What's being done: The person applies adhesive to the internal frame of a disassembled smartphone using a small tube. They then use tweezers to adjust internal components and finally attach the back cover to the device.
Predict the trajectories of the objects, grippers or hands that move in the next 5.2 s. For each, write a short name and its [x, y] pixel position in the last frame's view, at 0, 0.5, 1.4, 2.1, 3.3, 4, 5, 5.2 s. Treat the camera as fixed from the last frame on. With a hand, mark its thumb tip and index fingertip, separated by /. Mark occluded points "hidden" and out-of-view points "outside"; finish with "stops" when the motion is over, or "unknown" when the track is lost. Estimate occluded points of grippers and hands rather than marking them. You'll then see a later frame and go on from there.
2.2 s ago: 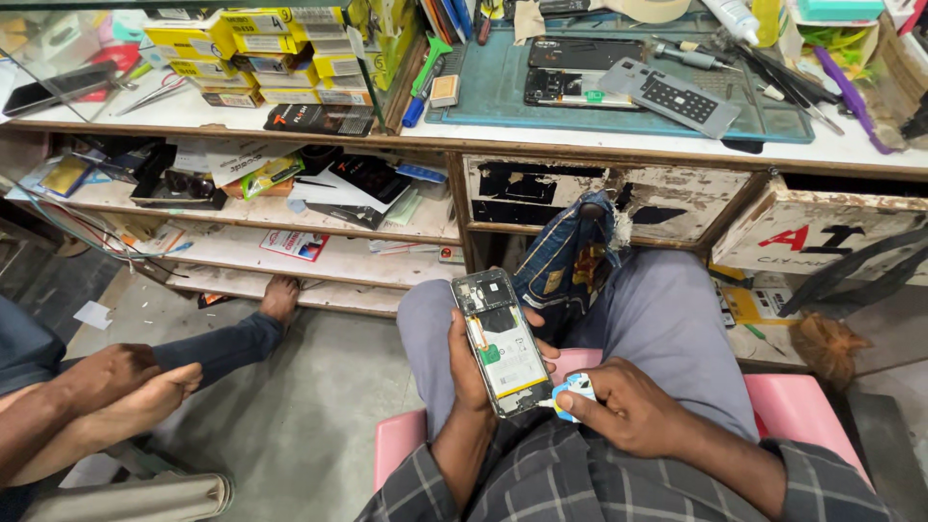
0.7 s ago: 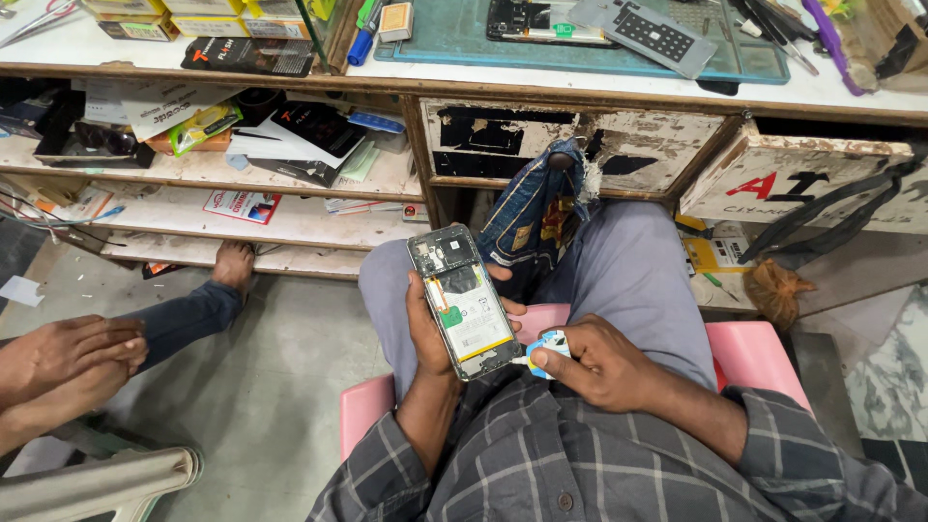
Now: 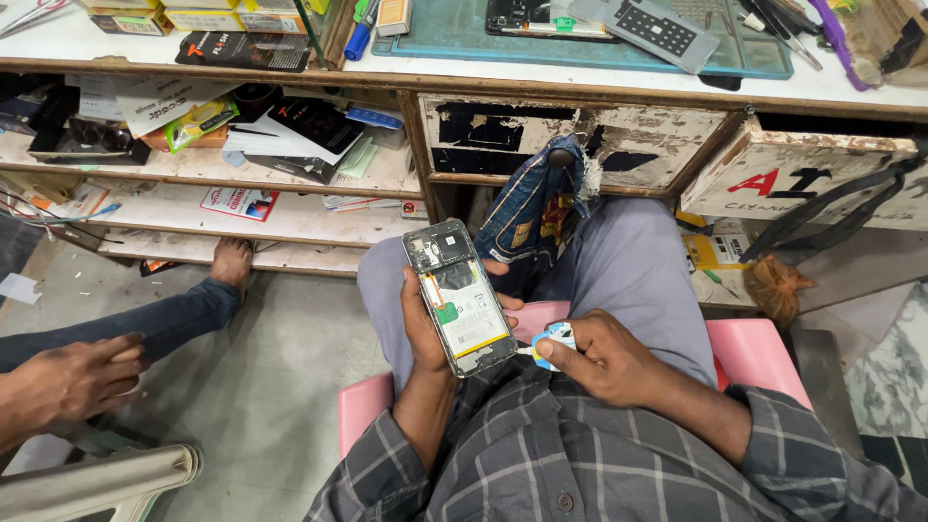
opened smartphone with exposed battery: [460, 297] [462, 300] [473, 302] [481, 309] [487, 311] [491, 310] stops
small blue and white adhesive tube: [551, 344] [554, 338] [556, 330] [556, 324] [556, 312] [557, 299] [560, 286] [561, 284]
left hand: [401, 267]/[484, 255] [404, 268]/[488, 253] [417, 268]/[494, 247] [427, 268]/[526, 271] [436, 269]/[524, 267] [440, 269]/[535, 273] [448, 274]/[535, 281] [448, 274]/[534, 281]
right hand: [540, 348]/[561, 369] [545, 341]/[562, 365] [542, 334]/[525, 337] [546, 326]/[522, 319] [547, 312]/[533, 325] [548, 299]/[547, 325] [551, 283]/[536, 298] [553, 280]/[537, 297]

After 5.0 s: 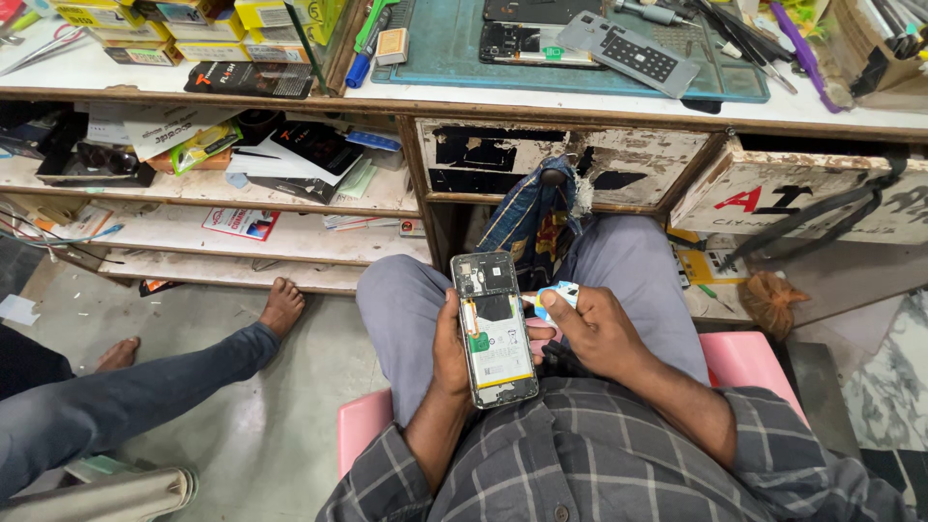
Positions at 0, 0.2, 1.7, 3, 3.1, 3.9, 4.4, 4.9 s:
small blue and white adhesive tube: [555, 300] [556, 298] [559, 275] [549, 261] [549, 259] [514, 262] stops
left hand: [447, 289]/[531, 295] [446, 289]/[529, 295] [452, 292]/[527, 281] [453, 290]/[526, 279] [452, 292]/[523, 278] [420, 296]/[490, 278] [425, 295]/[496, 277] [429, 295]/[487, 278]
right hand: [546, 297]/[532, 312] [548, 294]/[533, 310] [549, 272]/[541, 294] [542, 260]/[533, 280] [540, 257]/[532, 278] [500, 262]/[495, 274] [501, 262]/[498, 276] [497, 267]/[501, 283]

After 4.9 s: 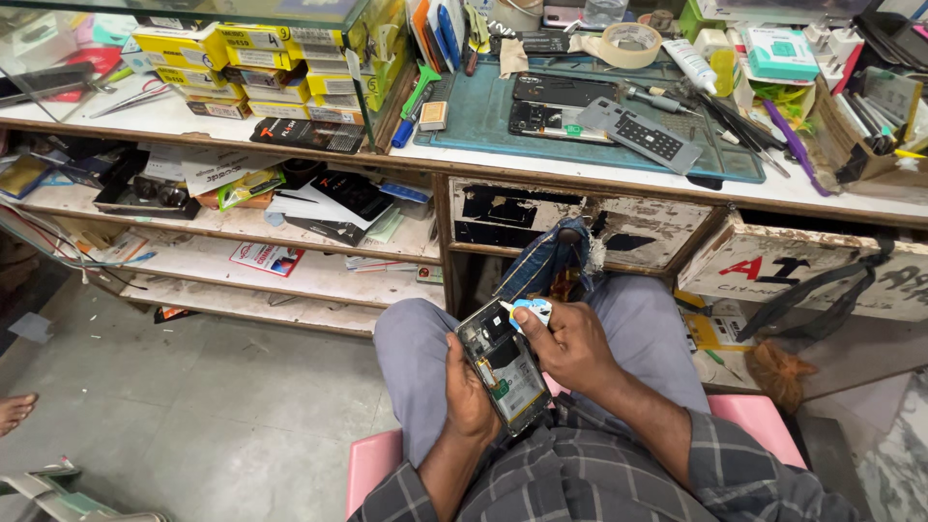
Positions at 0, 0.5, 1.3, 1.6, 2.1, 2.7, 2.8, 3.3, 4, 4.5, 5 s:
small blue and white adhesive tube: [531, 312] [528, 315] [522, 321] [519, 324] [520, 324] [518, 325] [518, 325] [510, 332] [508, 335] stops
left hand: [450, 335]/[505, 323] [454, 334]/[511, 323] [458, 335]/[507, 319] [459, 335]/[504, 320] [461, 335]/[506, 320] [461, 334]/[506, 318] [461, 334]/[506, 318] [462, 333]/[511, 316] [466, 333]/[511, 317] stops
right hand: [518, 312]/[519, 327] [513, 316]/[518, 331] [508, 324]/[511, 331] [506, 328]/[514, 336] [505, 328]/[514, 340] [505, 328]/[509, 337] [504, 328]/[509, 339] [499, 336]/[507, 345] [497, 341]/[500, 345] [496, 345]/[507, 353] [497, 347]/[512, 362]

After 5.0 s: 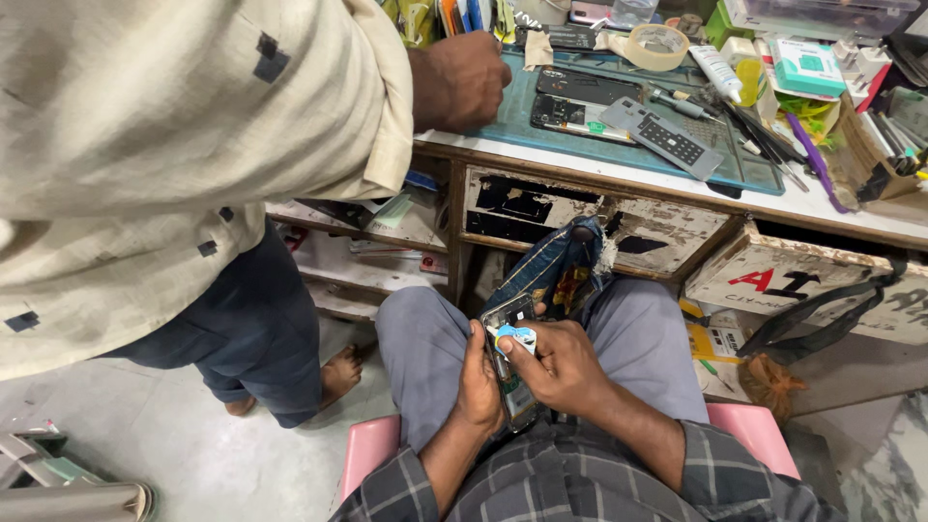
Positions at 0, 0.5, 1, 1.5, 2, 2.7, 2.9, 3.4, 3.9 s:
left hand: [474, 321]/[527, 308] [468, 318]/[525, 304] [452, 318]/[529, 325] [441, 317]/[517, 296] [442, 317]/[538, 324] [443, 321]/[534, 325] [443, 321]/[531, 322] [446, 321]/[533, 328] [448, 321]/[527, 324]

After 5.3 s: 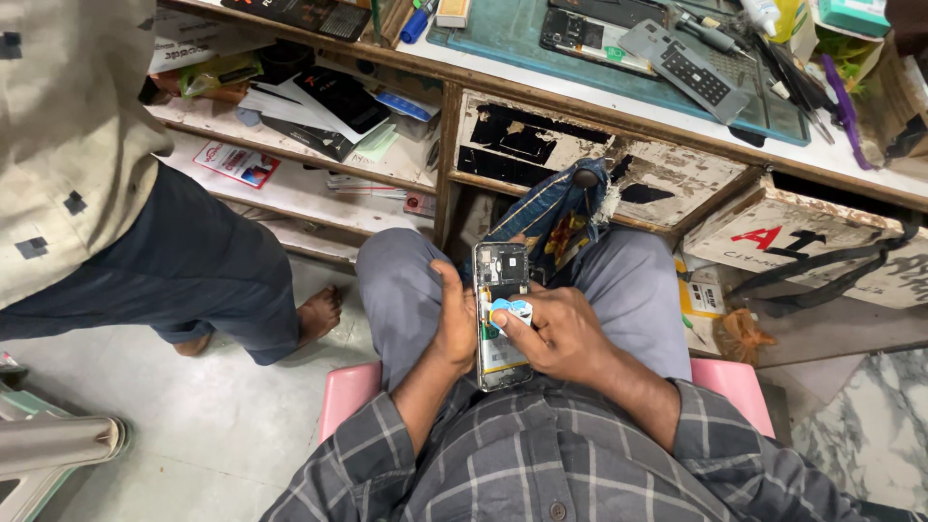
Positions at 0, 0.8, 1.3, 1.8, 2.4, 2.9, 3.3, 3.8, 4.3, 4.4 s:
small blue and white adhesive tube: [510, 310] [509, 318] [509, 321] [509, 325] [506, 334] [504, 340] [501, 343] stops
left hand: [437, 263]/[519, 259] [430, 262]/[521, 255] [430, 261]/[516, 244] [428, 263]/[521, 257] [425, 257]/[516, 241] [419, 255]/[512, 236] [417, 255]/[510, 235] [416, 256]/[514, 252] [415, 257]/[517, 263] [415, 257]/[515, 262]
right hand: [497, 317]/[515, 329] [497, 325]/[513, 338] [498, 329]/[513, 343] [499, 333]/[517, 343] [497, 343]/[509, 348] [494, 348]/[504, 355] [491, 353]/[502, 357] stops

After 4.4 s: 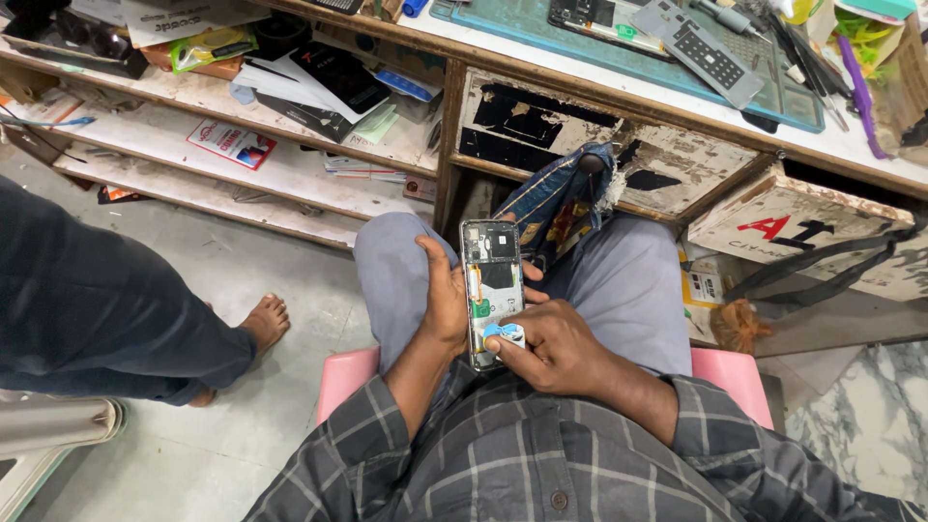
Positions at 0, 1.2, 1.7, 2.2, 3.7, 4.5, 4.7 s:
opened smartphone with exposed battery: [493, 294] [490, 290] [489, 290] [489, 289] [482, 283] [475, 278] [474, 279]
small blue and white adhesive tube: [503, 335] [503, 340] [502, 342] [502, 341] [500, 358] [507, 356] [516, 351]
left hand: [416, 241]/[519, 247] [411, 238]/[516, 241] [410, 237]/[504, 219] [410, 237]/[513, 234] [401, 234]/[490, 205] [392, 234]/[479, 203] [391, 237]/[479, 205]
right hand: [492, 343]/[504, 348] [492, 350]/[503, 354] [491, 352]/[517, 360] [490, 350]/[509, 356] [489, 367]/[516, 374] [497, 364]/[526, 374] [503, 357]/[532, 373]

